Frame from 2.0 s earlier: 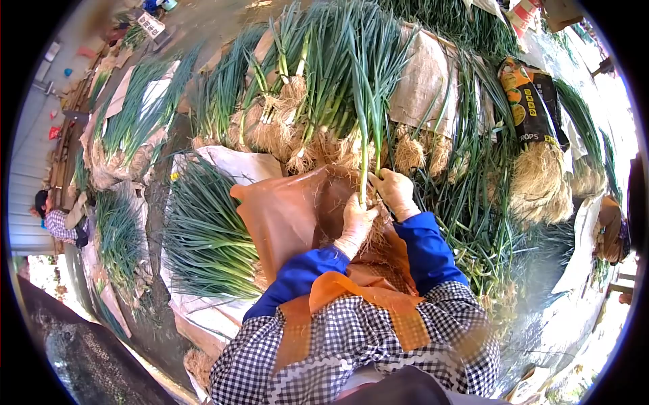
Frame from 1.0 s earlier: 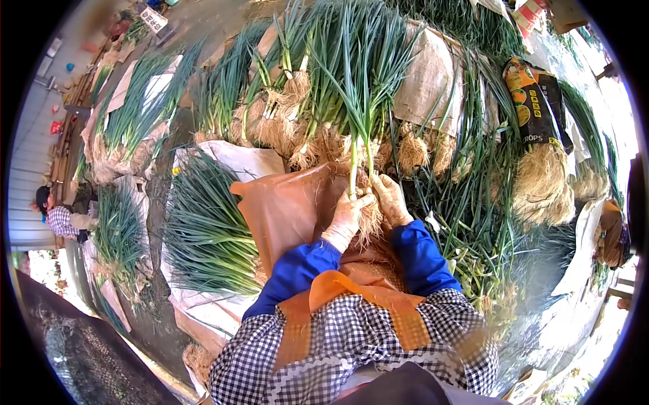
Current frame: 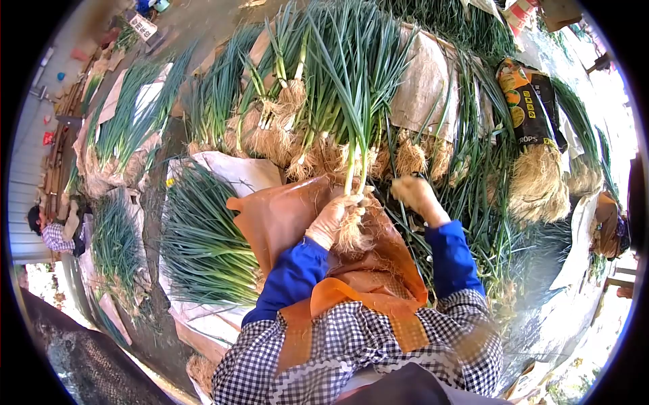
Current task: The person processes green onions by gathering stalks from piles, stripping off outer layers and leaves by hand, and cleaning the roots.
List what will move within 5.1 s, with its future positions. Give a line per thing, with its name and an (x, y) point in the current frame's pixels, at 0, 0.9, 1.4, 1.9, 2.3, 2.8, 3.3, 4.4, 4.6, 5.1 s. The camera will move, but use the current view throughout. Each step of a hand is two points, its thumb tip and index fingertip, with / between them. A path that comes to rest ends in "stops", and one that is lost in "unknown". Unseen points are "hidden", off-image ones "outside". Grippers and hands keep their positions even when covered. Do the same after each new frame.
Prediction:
bunch of green onions: (357, 150) (349, 163) (351, 164) (351, 161) (357, 160) (349, 162) (334, 156) (339, 165) (335, 167) (340, 169)
left hand: (358, 193)/(365, 186) (386, 215)/(383, 211) (381, 209)/(375, 201) (372, 206)/(367, 197) (376, 209)/(379, 201) (360, 204)/(366, 201) (351, 199)/(346, 192) (382, 212)/(379, 210) (379, 211)/(375, 207) (380, 216)/(377, 208)
right hand: (395, 187)/(395, 192) (389, 164)/(387, 174) (408, 198)/(417, 196) (415, 239)/(417, 249) (388, 168)/(377, 171) (428, 229)/(433, 232) (418, 252)/(424, 253) (388, 187)/(383, 192) (392, 185)/(389, 188) (386, 194)/(399, 194)

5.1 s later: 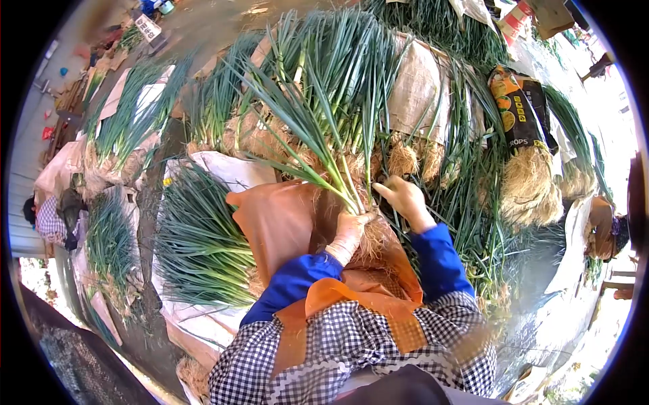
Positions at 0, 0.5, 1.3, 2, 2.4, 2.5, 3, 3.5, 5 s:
bunch of green onions: (335, 168) (333, 167) (333, 172) (333, 168) (307, 143) (308, 143) (337, 166) (337, 168) (299, 149)
left hand: (373, 214)/(370, 206) (375, 212)/(371, 204) (372, 210)/(377, 209) (364, 208)/(366, 203) (335, 173)/(343, 169) (339, 174)/(344, 170) (379, 209)/(380, 204) (377, 212)/(374, 204) (328, 180)/(334, 167)
right hand: (379, 192)/(391, 193) (362, 172)/(376, 174) (380, 205)/(395, 216) (370, 217)/(384, 226) (371, 142)/(384, 148) (366, 136)/(377, 139) (393, 195)/(392, 203) (386, 186)/(392, 188) (403, 238)/(416, 236)

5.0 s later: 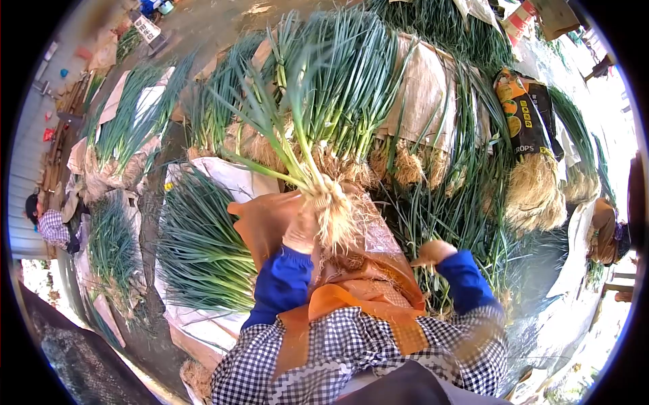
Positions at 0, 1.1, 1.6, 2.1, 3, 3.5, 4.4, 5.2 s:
bunch of green onions: (302, 162) (328, 182) (337, 184) (328, 184) (330, 188) (324, 179) (311, 178) (343, 196)
green onion stalks with roots: hidden hidden hidden hidden hidden hidden (410, 157) (391, 175)
left hand: (333, 195)/(338, 180) (376, 216)/(378, 209) (368, 211)/(375, 206) (354, 220)/(363, 213) (361, 217)/(367, 210) (363, 222)/(365, 211) (343, 210)/(346, 196) (384, 224)/(381, 211)
right hand: (407, 247)/(419, 244) (388, 178)/(382, 186) (402, 185)/(388, 192) (423, 243)/(428, 237) (377, 247)/(382, 246) (374, 212)/(373, 195) (407, 178)/(399, 174) (434, 249)/(439, 252)

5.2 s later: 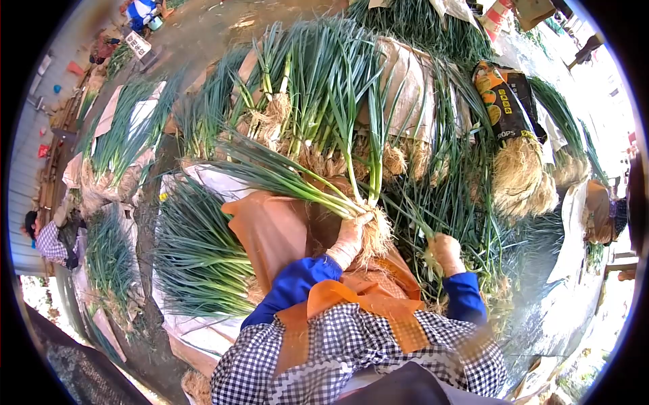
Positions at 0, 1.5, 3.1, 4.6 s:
green onion stalks with roots: (374, 167) (377, 164) (357, 160) (358, 165)
left hand: (371, 214)/(368, 202) (363, 212)/(364, 206) (343, 213)/(354, 207) (358, 211)/(362, 209)
right hand: (424, 236)/(429, 239) (397, 211)/(394, 208) (367, 175)/(363, 180) (377, 202)/(374, 212)

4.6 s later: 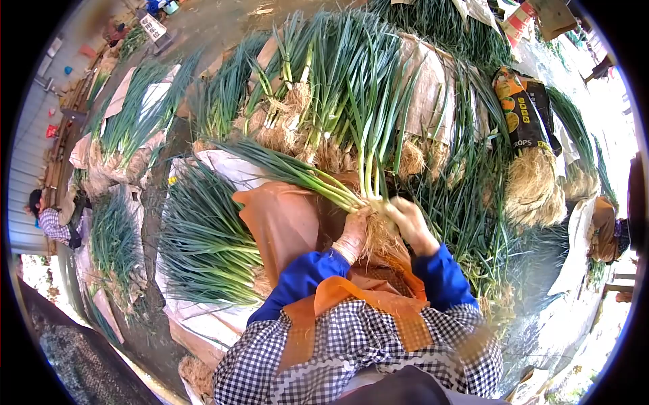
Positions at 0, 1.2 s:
bunch of green onions: (350, 182) (302, 143)
left hand: (373, 209)/(377, 206) (316, 167)/(320, 161)
right hand: (396, 202)/(392, 211) (379, 163)/(384, 168)

